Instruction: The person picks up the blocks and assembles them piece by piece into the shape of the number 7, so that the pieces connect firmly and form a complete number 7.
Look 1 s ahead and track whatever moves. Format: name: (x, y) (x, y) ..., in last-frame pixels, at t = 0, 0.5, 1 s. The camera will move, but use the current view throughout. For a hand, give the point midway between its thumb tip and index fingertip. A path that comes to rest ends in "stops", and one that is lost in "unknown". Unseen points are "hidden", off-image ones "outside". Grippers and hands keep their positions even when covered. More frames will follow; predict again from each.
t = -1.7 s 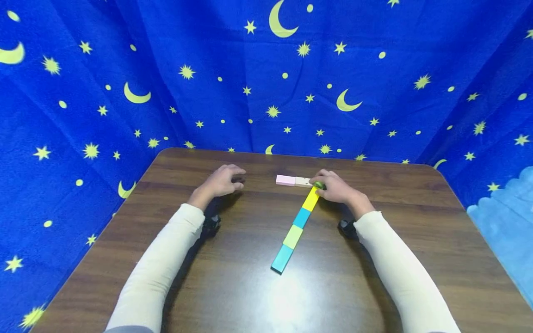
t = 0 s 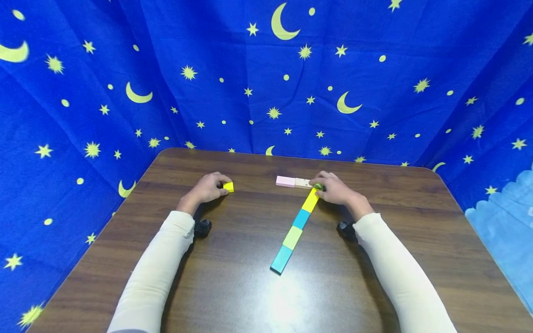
yellow block: (228, 187) (237, 181) (255, 178)
left hand: (227, 188) (236, 181) (252, 178)

